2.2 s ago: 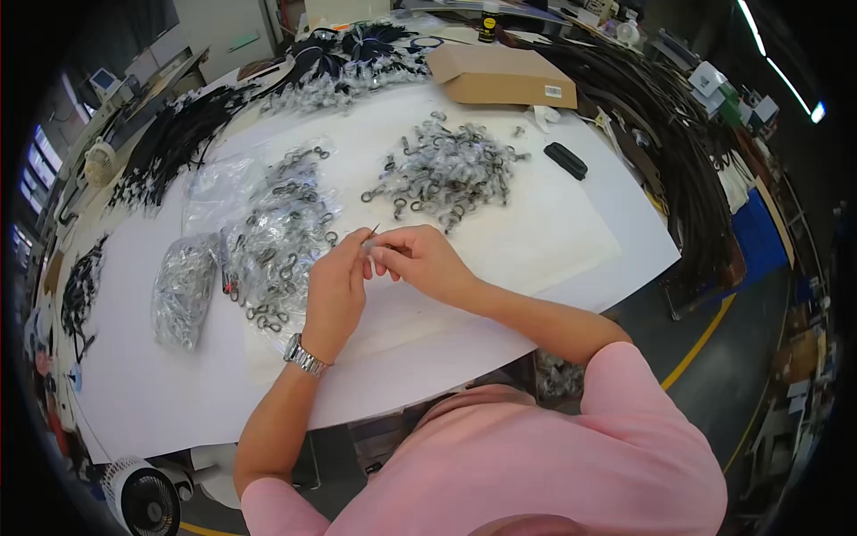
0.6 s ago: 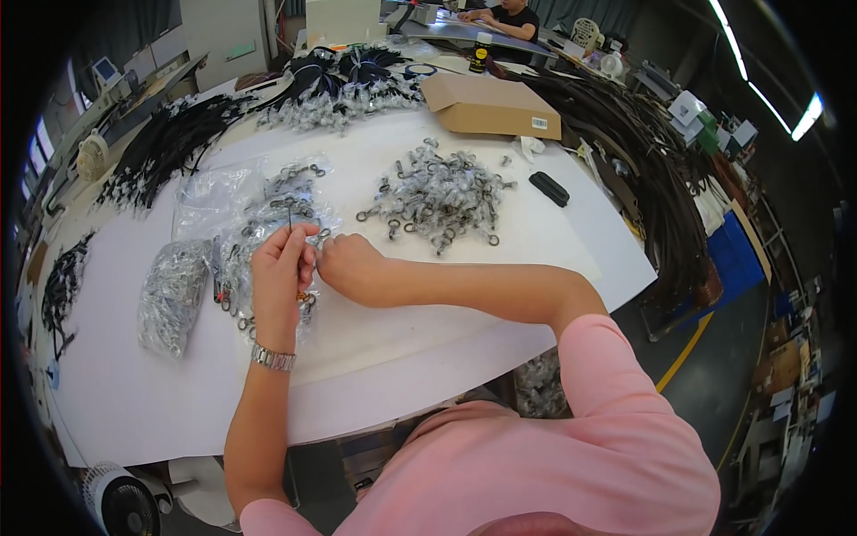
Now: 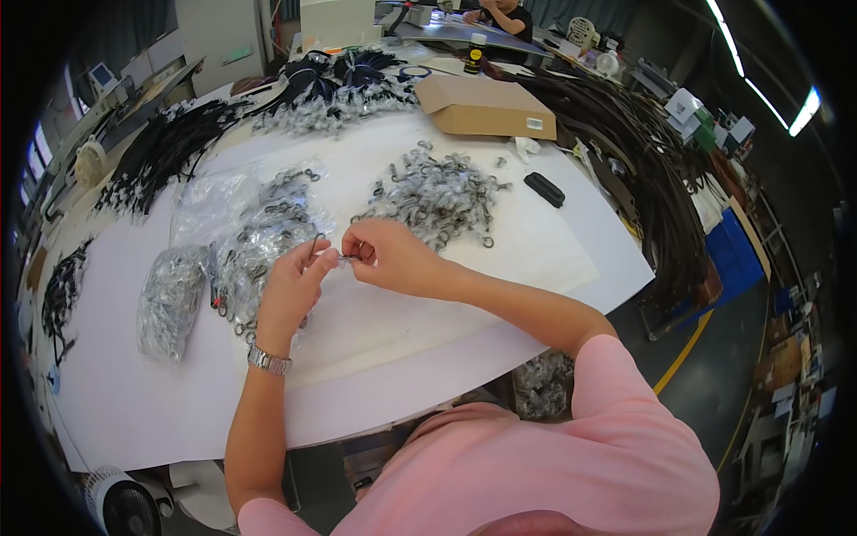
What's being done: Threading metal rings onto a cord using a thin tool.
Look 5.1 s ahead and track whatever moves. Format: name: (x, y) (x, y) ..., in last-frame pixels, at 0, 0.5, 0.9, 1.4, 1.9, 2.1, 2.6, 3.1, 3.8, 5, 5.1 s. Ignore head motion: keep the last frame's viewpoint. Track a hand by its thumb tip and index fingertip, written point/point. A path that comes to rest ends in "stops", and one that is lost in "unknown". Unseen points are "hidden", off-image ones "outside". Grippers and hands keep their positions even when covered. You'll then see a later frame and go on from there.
thin awl with yellow handle: (312, 252) (314, 268) (315, 275) (337, 269) (328, 266) (332, 270) (337, 270) (331, 285) (335, 287) (349, 269) (349, 270)
metal ring clasp with plastic wrap: (341, 257) (353, 268) (360, 273) (364, 265) (364, 265) (362, 267) (362, 273) (362, 282) (366, 292) (374, 251) (374, 251)
left hand: (325, 243)/(330, 248) (343, 263)/(347, 264) (346, 264)/(354, 267) (356, 269)/(352, 279) (358, 259)/(353, 280) (357, 263)/(353, 284) (359, 263)/(355, 289) (360, 268)/(354, 294) (365, 272)/(365, 279) (380, 260)/(390, 266) (381, 260)/(391, 266)
right hand: (359, 266)/(357, 256) (364, 265)/(360, 258) (365, 281)/(367, 284) (372, 267)/(372, 281) (371, 269)/(375, 287) (368, 271)/(370, 288) (367, 274)/(369, 292) (368, 281)/(368, 294) (365, 291)/(372, 307) (380, 230)/(361, 241) (381, 228)/(362, 239)

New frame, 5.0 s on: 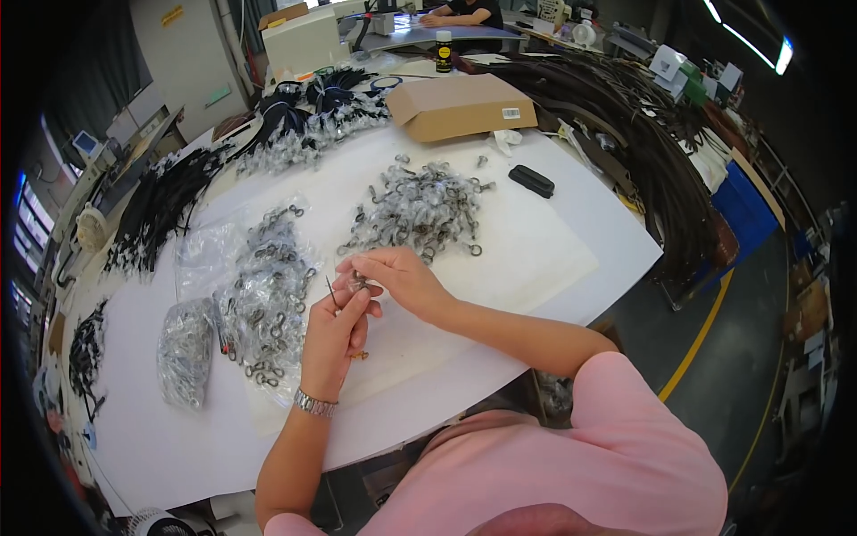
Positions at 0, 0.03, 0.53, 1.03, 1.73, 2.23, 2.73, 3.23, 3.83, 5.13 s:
thin awl with yellow handle: (336, 304) (336, 305) (335, 303) (333, 302) (330, 307) (319, 302) (309, 302) (303, 301) (317, 299) (320, 298)
left hand: (363, 291)/(376, 294) (364, 291)/(377, 294) (365, 290)/(378, 293) (361, 289)/(369, 291) (361, 293)/(369, 290) (346, 278)/(355, 280) (340, 279)/(347, 280) (331, 276)/(333, 273) (346, 278)/(346, 288) (350, 287)/(350, 290)
right hand: (359, 261)/(345, 273) (359, 260)/(345, 272) (361, 253)/(343, 267) (359, 268)/(347, 282) (360, 269)/(350, 285) (371, 247)/(360, 264) (372, 244)/(361, 263) (370, 254)/(356, 262) (371, 254)/(353, 264) (355, 291)/(359, 309)

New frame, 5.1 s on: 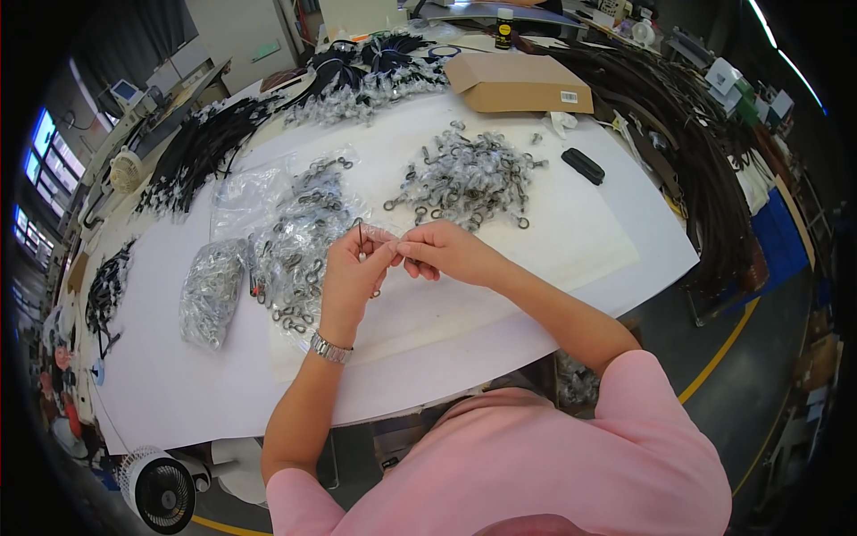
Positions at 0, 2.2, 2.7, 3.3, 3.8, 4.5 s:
thin awl with yellow handle: (362, 248) (359, 231) (311, 228) (282, 226) (280, 224) (335, 248)
metal ring clasp with plastic wrap: hidden hidden hidden (339, 239) (353, 225) (366, 244)
left hand: (395, 241)/(394, 244) (368, 239)/(381, 233) (315, 229)/(332, 233) (290, 226)/(307, 226) (289, 222)/(305, 222) (359, 246)/(364, 247)
right hand: (399, 245)/(400, 264) (461, 186)/(457, 169) (437, 215)/(428, 201) (352, 256)/(344, 244) (372, 229)/(364, 226) (371, 226)/(366, 226)

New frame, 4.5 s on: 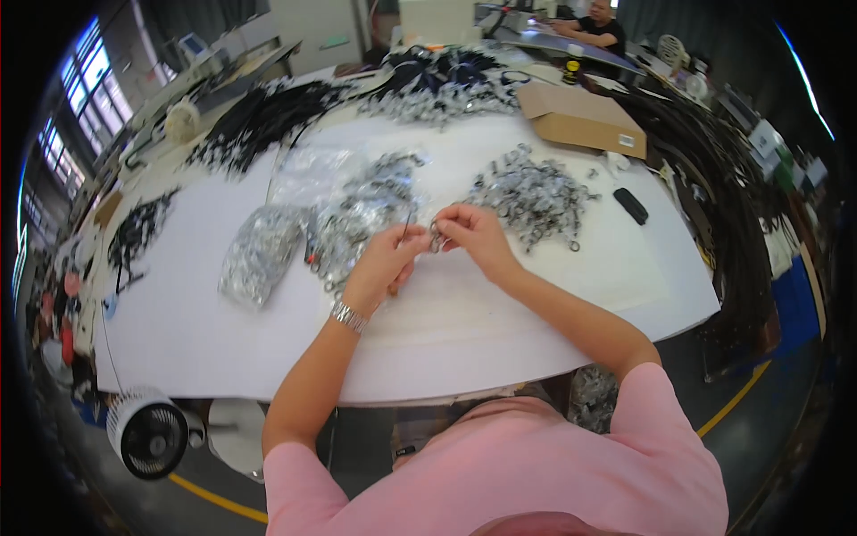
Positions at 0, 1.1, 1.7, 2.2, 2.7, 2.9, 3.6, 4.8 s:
thin awl with yellow handle: (404, 233) (450, 252) (442, 250) (436, 250) (421, 235) (428, 244) (419, 240) (416, 231)
metal ring clasp with plastic wrap: (435, 236) (471, 266) (461, 271) (455, 266) (456, 242) (466, 244) (461, 237) (470, 244)
left hand: (430, 236)/(432, 239) (481, 254)/(487, 261) (471, 251)/(473, 258) (455, 251)/(463, 255) (448, 230)/(456, 238) (459, 245)/(465, 246) (453, 239)/(455, 239) (453, 231)/(457, 241)
right hand: (443, 221)/(437, 220) (490, 223)/(490, 233) (475, 235)/(461, 241) (500, 212)/(484, 220) (487, 216)/(476, 225) (488, 218)/(477, 227) (491, 219)/(478, 225) (478, 230)/(469, 216)

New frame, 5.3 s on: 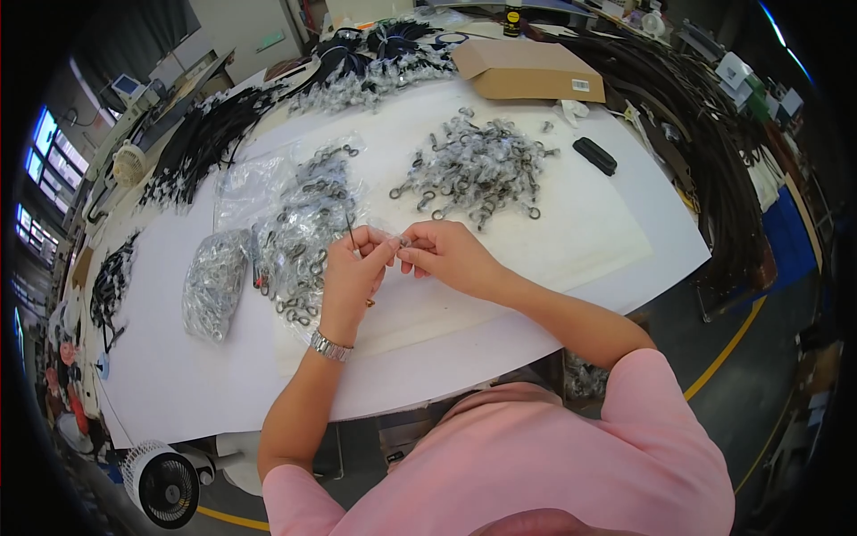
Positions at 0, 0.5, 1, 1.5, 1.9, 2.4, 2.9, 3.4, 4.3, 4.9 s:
thin awl with yellow handle: (355, 247) (360, 245) (312, 233) (389, 223) (406, 232) (406, 230) (413, 271) (483, 292) (500, 200) (493, 111)
thin orange cord: (350, 319) (353, 319) (339, 316) hidden hidden hidden (379, 360) (437, 385) (447, 310) (402, 304)
left hand: (394, 239)/(394, 247) (403, 243)/(406, 241) (354, 226)/(358, 220) (393, 241)/(410, 232) (401, 240)/(419, 232) (405, 242)/(420, 236) (426, 264)/(441, 265) (481, 319)/(490, 327) (417, 358)/(434, 360) (336, 464)/(343, 474)
right hand: (402, 249)/(400, 254) (417, 239)/(411, 259) (410, 234)/(409, 247) (418, 226)/(419, 229) (419, 230)/(420, 232) (417, 239)/(419, 236) (430, 253)/(414, 238) (515, 258)/(491, 262) (530, 170)/(502, 178) (501, 89)/(488, 102)

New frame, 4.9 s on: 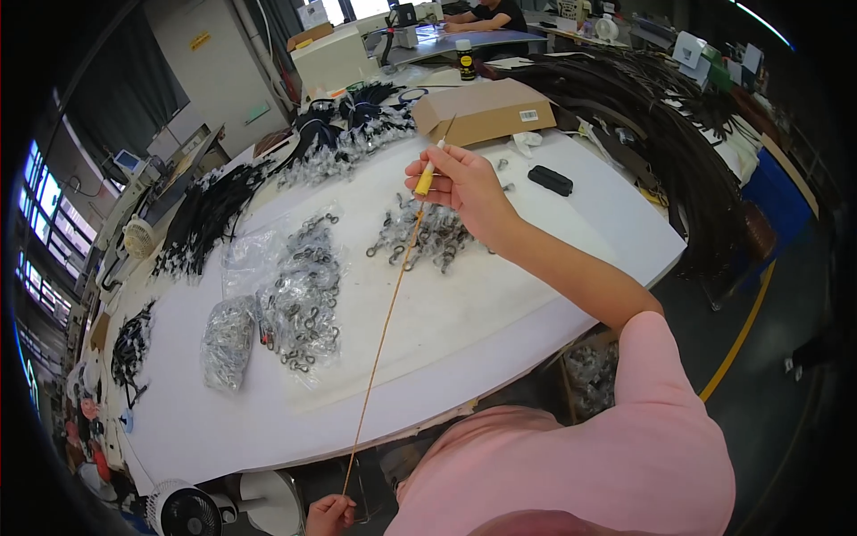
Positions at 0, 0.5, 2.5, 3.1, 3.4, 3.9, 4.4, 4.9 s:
thin awl with yellow handle: (430, 170) (326, 388) (423, 107) (347, 417) (297, 427) (136, 329) (255, 264) (267, 279)
thin orange cord: (379, 348) (362, 423) (401, 347) (396, 462) (348, 458) (264, 459) hidden hidden
left hand: (347, 498)/(355, 508) (346, 437)/(353, 425) outside (319, 414)/(343, 386) (272, 418)/(291, 415) (120, 301)/(127, 289) (265, 261)/(278, 258) (274, 277)/(286, 275)
right hand: (432, 150)/(424, 164) (308, 376)/(318, 388) (428, 99)/(412, 103) (328, 408)/(356, 437) (364, 473)/(386, 487) (391, 506)/(377, 501) (315, 237)/(318, 233) (308, 245)/(315, 237)

